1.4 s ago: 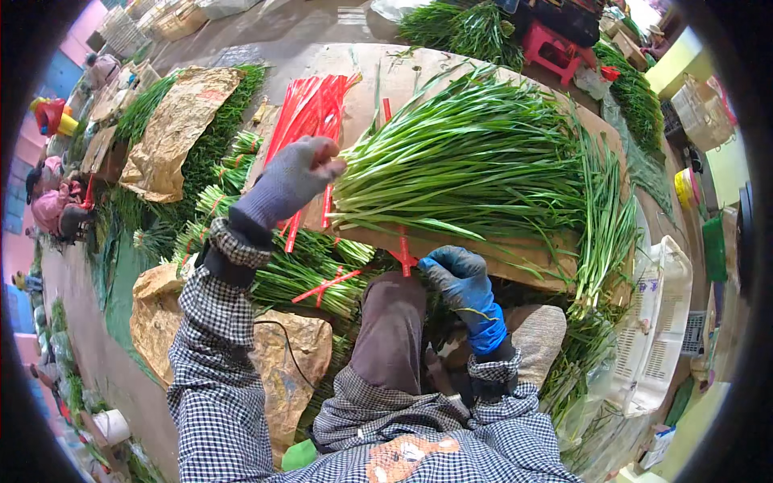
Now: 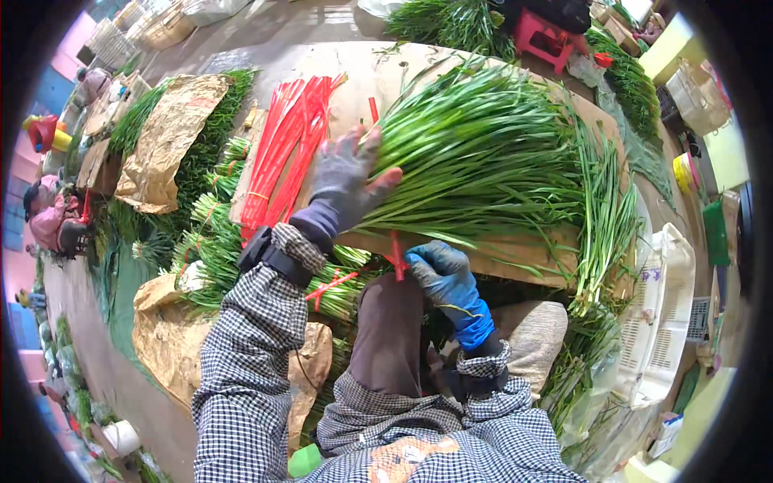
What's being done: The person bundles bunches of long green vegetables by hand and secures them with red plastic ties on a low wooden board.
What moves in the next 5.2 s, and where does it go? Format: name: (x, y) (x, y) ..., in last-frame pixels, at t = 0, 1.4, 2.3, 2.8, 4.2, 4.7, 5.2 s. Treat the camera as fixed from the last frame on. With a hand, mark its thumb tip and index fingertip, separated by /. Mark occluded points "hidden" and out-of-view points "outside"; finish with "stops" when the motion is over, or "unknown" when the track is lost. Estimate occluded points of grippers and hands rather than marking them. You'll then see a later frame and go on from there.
large bunch of long green vegetables: (469, 157) (468, 159) (443, 153) (454, 158) stops
red plastic tie: (396, 245) (413, 232) (418, 211) (418, 211) (426, 218) (427, 217) (417, 212)
single thin green stalk: hidden hidden hidden hidden (266, 240) (435, 463) hidden
left hand: (395, 173)/(373, 129) (359, 209)/(390, 134) (295, 200)/(303, 178) (346, 168)/(294, 99) (205, 266)/(195, 232) (415, 460)/(437, 418) (393, 241)/(399, 142)
right hand: (411, 259)/(411, 256) (424, 249)/(420, 257) (427, 207)/(425, 215) (425, 210)/(424, 210) (430, 221)/(432, 223) (429, 220)/(432, 222) (424, 210)/(420, 212)

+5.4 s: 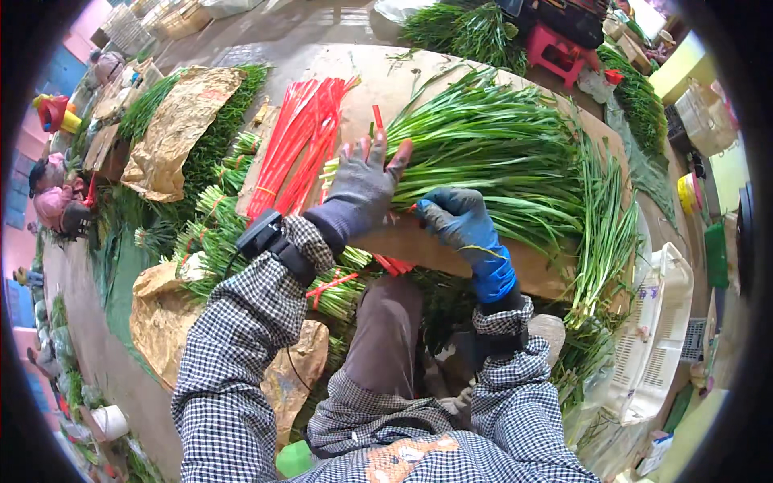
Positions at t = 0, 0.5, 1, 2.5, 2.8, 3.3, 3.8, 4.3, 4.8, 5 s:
large bunch of long green vegetables: (469, 155) (452, 149) (468, 150) (456, 173) (470, 169) (483, 168) (479, 168) (485, 174) (484, 190) (482, 196)
red plastic tie: (413, 208) (417, 199) (411, 194) (386, 150) (386, 150) (397, 159) (386, 168) (412, 205) (421, 242) (426, 253)
left hand: (390, 208)/(405, 141) (409, 212)/(410, 152) (404, 190)/(394, 111) (426, 251)/(417, 170) (424, 243)/(417, 163) (430, 259)/(421, 178) (405, 209)/(390, 140) (407, 221)/(408, 158) (422, 270)/(415, 208) (410, 269)/(402, 196)
right hand: (420, 204)/(417, 208) (414, 126)/(418, 123) (421, 145)/(429, 146) (469, 80)/(469, 77) (400, 132)/(406, 116) (391, 133)/(392, 131) (397, 175)/(406, 177) (435, 225)/(441, 213) (421, 229)/(426, 225) (419, 237)/(427, 236)

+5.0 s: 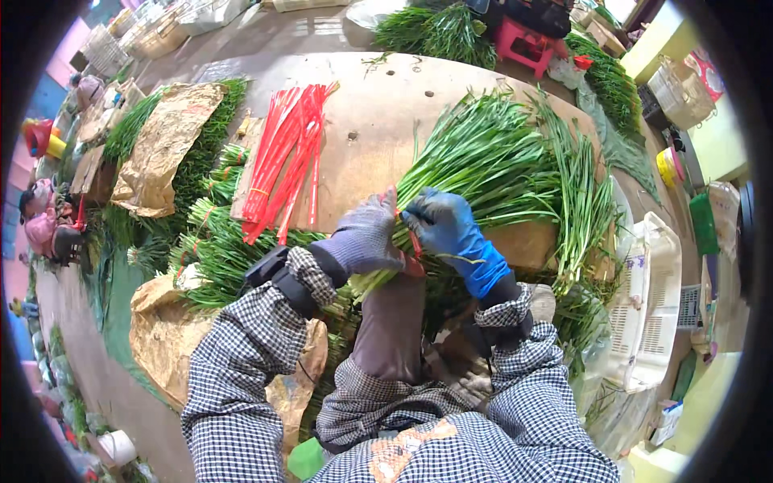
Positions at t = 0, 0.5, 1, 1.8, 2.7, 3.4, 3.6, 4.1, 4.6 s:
large bunch of long green vegetables: (457, 175) (458, 173) (450, 175) (453, 179) (452, 177) (482, 205) (496, 237) (469, 253) (382, 113)
red plastic tie: (411, 232) (404, 235) (405, 226) (406, 225) (401, 223) (460, 233) (498, 270) (489, 379) (496, 313)
left hand: (398, 252)/(384, 185) (409, 255)/(390, 188) (415, 251)/(393, 189) (416, 247)/(400, 189) (411, 256)/(392, 190) (364, 253)/(404, 269) (419, 291)/(466, 307) (395, 252)/(434, 248) (288, 84)/(311, 88)
right hand: (403, 219)/(411, 217) (398, 218)/(397, 211) (412, 230)/(406, 208) (415, 240)/(421, 223) (410, 238)/(419, 233) (485, 238)/(489, 236) (517, 272)/(520, 267) (514, 365)/(512, 357) (510, 276)/(497, 274)

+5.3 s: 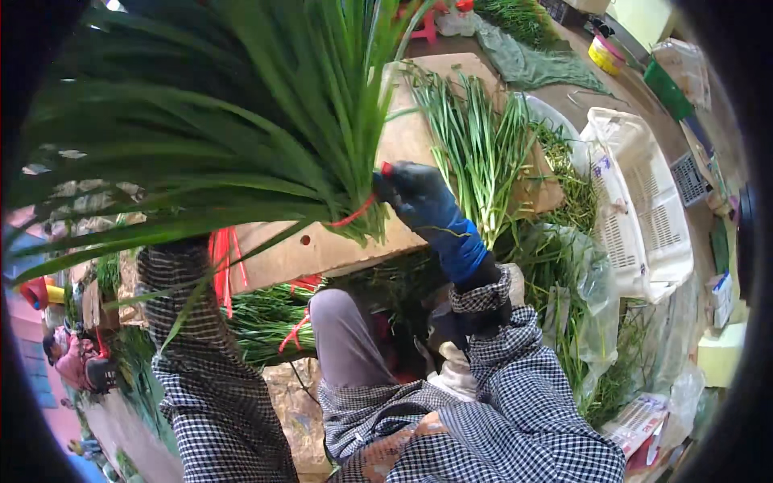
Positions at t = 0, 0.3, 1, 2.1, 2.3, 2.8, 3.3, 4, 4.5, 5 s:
large bunch of long green vegetables: (260, 121) (280, 117) (354, 251) (416, 290) (402, 292) (404, 294) (403, 292) (399, 284) (391, 282) (387, 284)
red plastic tie: (355, 215) (380, 220) (458, 237) (494, 283) (478, 284) (473, 282) (483, 285) (490, 273) (486, 281) (481, 268)
left hand: (172, 217)/(188, 209) (165, 237)/(180, 227) (128, 260)/(136, 244) (423, 290)/(417, 255) (386, 273)/(384, 256) (396, 244)/(395, 239) (383, 426)/(393, 410) (478, 290)/(488, 237) (472, 278)/(479, 239) (475, 283)/(471, 231)
right hand: (376, 192)/(372, 186) (386, 204)/(387, 202) (452, 195)/(467, 201) (495, 273)/(500, 273) (480, 276)/(485, 273) (474, 279)/(479, 274) (482, 274)/(486, 266) (486, 284)/(500, 283) (481, 294)/(490, 283) (480, 279)/(492, 283)

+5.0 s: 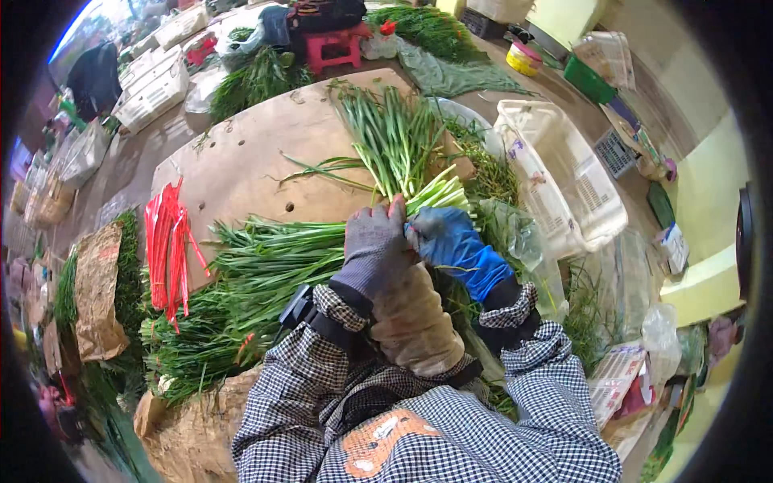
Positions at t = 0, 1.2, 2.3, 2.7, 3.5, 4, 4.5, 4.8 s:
large bunch of long green vegetables: (329, 251) (424, 290) (280, 304) (293, 301) (311, 263) (331, 280) (344, 277) (344, 279)
red plastic tie: (408, 226) (476, 156) (219, 210) (250, 215) (265, 195) (292, 226) (312, 225) (316, 230)
left hand: (407, 244)/(395, 197) (133, 301)/(176, 224) (178, 241)/(264, 196) (214, 233)/(284, 196) (244, 204)/(279, 194) (302, 222)/(304, 202) (330, 231)/(313, 207) (329, 238)/(316, 213)
right hand: (409, 232)/(421, 236) (503, 151)/(499, 145) (306, 193)/(265, 157) (292, 193)/(277, 175) (322, 192)/(320, 185) (300, 183)/(311, 168) (300, 159)/(311, 153) (304, 160)/(316, 154)

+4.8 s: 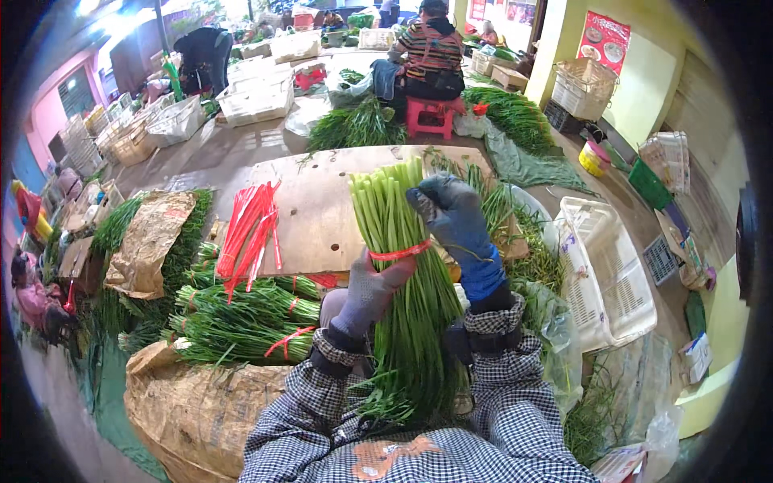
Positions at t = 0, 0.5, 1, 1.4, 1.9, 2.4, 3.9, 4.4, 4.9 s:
large bunch of long green vegetables: (411, 296) (425, 297) (446, 306) (446, 315) (427, 293) (354, 232) (211, 386) (212, 342) (206, 336)
red plastic tie: (400, 254) (415, 253) (449, 259) (448, 263) (411, 224) (286, 201) (141, 348) (167, 328) (171, 320)
left hand: (409, 261)/(402, 242) (433, 257)/(424, 236) (462, 279)/(428, 242) (465, 289)/(432, 240) (439, 266)/(408, 215) (372, 351)/(319, 274) (193, 392)/(194, 385) (215, 358)/(203, 365) (217, 357)/(199, 354)
right hand: (411, 197)/(419, 196) (476, 167)/(476, 157) (452, 218)/(467, 222) (486, 220)/(492, 223) (486, 270)/(494, 245) (388, 243)/(388, 215) (364, 356)/(355, 352) (365, 358)/(359, 357) (366, 357)/(361, 350)

